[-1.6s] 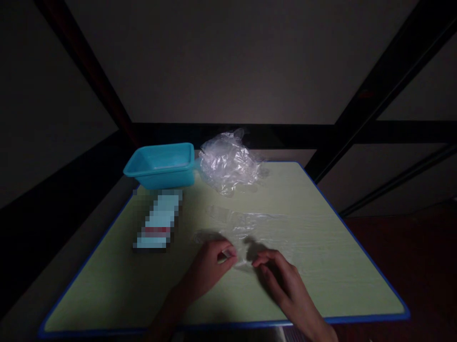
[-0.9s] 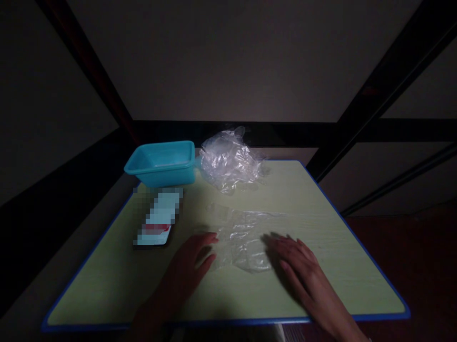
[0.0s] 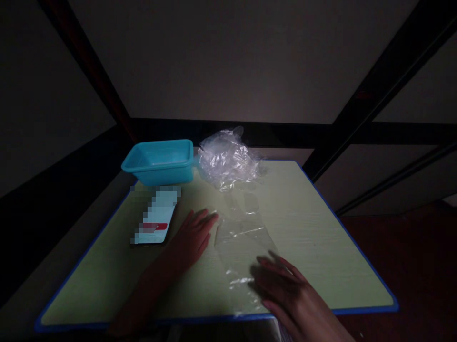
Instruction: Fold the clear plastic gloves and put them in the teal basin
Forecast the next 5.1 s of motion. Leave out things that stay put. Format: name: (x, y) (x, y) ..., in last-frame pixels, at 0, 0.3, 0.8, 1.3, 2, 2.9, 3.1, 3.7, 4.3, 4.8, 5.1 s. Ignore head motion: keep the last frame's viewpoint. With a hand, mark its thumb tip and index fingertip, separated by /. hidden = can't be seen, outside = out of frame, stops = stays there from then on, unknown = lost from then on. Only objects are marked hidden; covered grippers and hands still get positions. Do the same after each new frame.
clear plastic glove: (243, 249) (239, 248) (239, 254) (237, 254) (237, 253) (235, 247) (235, 244) (237, 244) (236, 245) (237, 241) (238, 234)
left hand: (205, 232)/(219, 219) (203, 243)/(218, 229) (204, 251)/(217, 241) (204, 252)/(219, 235) (205, 251)/(218, 241) (183, 263)/(212, 241) (182, 272)/(211, 247) (207, 254)/(220, 246) (209, 255)/(219, 251) (209, 250)/(221, 249) (207, 240)/(214, 241)
right hand: (264, 301)/(248, 283) (261, 278)/(246, 261) (271, 278)/(256, 259) (267, 275)/(251, 255) (265, 323)/(244, 280) (255, 285)/(239, 267) (261, 286)/(244, 266) (260, 291)/(247, 264) (262, 270)/(248, 253) (262, 263)/(247, 252) (264, 250)/(252, 249)

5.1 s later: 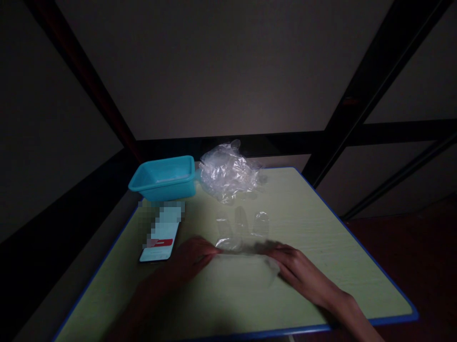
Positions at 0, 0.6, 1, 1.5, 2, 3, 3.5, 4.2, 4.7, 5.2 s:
clear plastic glove: (242, 246) (241, 235) (242, 238) (242, 256) (242, 258) (242, 236) (243, 232) (242, 227) stops
left hand: (212, 253)/(219, 254) (220, 235)/(219, 249) (213, 258)/(220, 253) (218, 257)/(224, 260) (220, 254)/(230, 251) (222, 244)/(223, 250) (220, 239)/(222, 234) (223, 242)/(220, 220) (222, 245)/(222, 220) (230, 249)/(227, 219)
right hand: (268, 261)/(257, 260) (260, 233)/(263, 249) (261, 260)/(252, 257) (261, 265)/(248, 259) (260, 265)/(245, 259) (253, 233)/(259, 248) (258, 234)/(255, 229) (262, 230)/(269, 209) (267, 236)/(267, 216) (267, 236)/(266, 219)

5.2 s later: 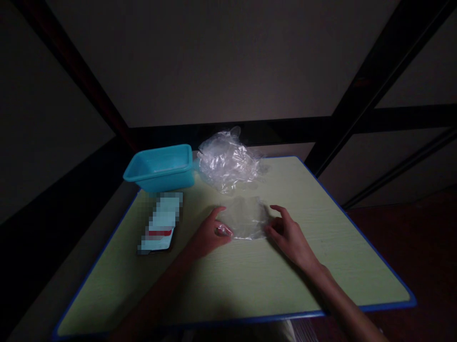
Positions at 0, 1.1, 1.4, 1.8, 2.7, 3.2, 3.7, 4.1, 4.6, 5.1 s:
clear plastic glove: (242, 219) (241, 219) (241, 219) (241, 219) (244, 219) (244, 222) (244, 229) stops
left hand: (230, 239)/(227, 209) (217, 237)/(211, 210) (218, 236)/(212, 211) (220, 235)/(217, 211) (226, 232)/(223, 210) (229, 234)/(227, 214) (232, 243)/(230, 222) (229, 242)/(230, 224) stops
right hand: (268, 226)/(267, 209) (270, 228)/(270, 211) (271, 229)/(270, 212) (272, 229)/(271, 211) (272, 230)/(271, 212) (274, 234)/(272, 214) (274, 239)/(270, 220) (243, 266)/(234, 252) (242, 266)/(237, 245) (242, 266)/(238, 244)

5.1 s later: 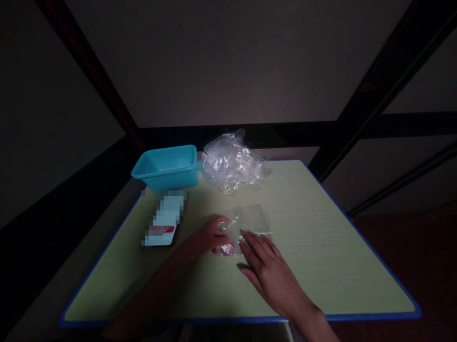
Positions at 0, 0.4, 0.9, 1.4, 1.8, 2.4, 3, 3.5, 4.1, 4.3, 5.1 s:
clear plastic glove: (244, 230) (243, 230) (244, 230) (244, 230) (243, 229) (245, 229) (243, 228) (245, 224) (241, 257) (236, 259) (240, 244)
left hand: (231, 242)/(230, 226) (215, 241)/(212, 225) (219, 278)/(234, 249) (221, 283)/(234, 246) unknown
right hand: (241, 266)/(238, 243) (242, 265)/(238, 242) (239, 285)/(234, 247) (236, 289)/(236, 246) (237, 291)/(236, 247) (271, 273)/(267, 240) (272, 244)/(261, 246) (275, 238)/(269, 243) (267, 230)/(271, 232) (259, 240)/(263, 230) (258, 250)/(249, 228)

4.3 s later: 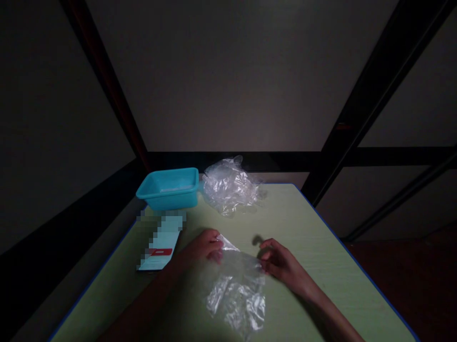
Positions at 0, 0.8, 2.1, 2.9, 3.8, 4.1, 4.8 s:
clear plastic glove: (235, 285) (238, 268) (231, 266) (229, 265) (230, 258) (230, 256) (231, 255)
right hand: (257, 264)/(261, 253) (257, 276)/(247, 251) (257, 288)/(253, 292) (260, 286)/(248, 284) (256, 289)/(256, 296) (261, 285)/(255, 287) (255, 270)/(251, 272)

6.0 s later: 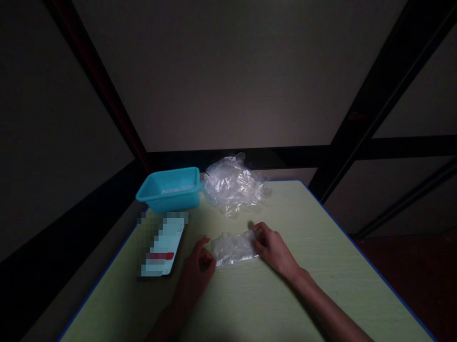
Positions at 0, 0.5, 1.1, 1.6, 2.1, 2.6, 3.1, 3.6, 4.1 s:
left hand: (213, 259)/(212, 240) (214, 261)/(220, 254) (241, 272)/(243, 250) (247, 278)/(245, 244) (245, 276)/(242, 244) (224, 266)/(221, 238) (204, 241)/(206, 222) (228, 281)/(240, 281) (228, 281)/(239, 282)
right hand: (257, 242)/(251, 234) (256, 246)/(248, 245) (248, 255)/(238, 233) (243, 255)/(237, 233) (243, 256)/(236, 234) (246, 250)/(240, 228) (262, 274)/(252, 248) (249, 276)/(251, 281) (246, 280)/(249, 285)

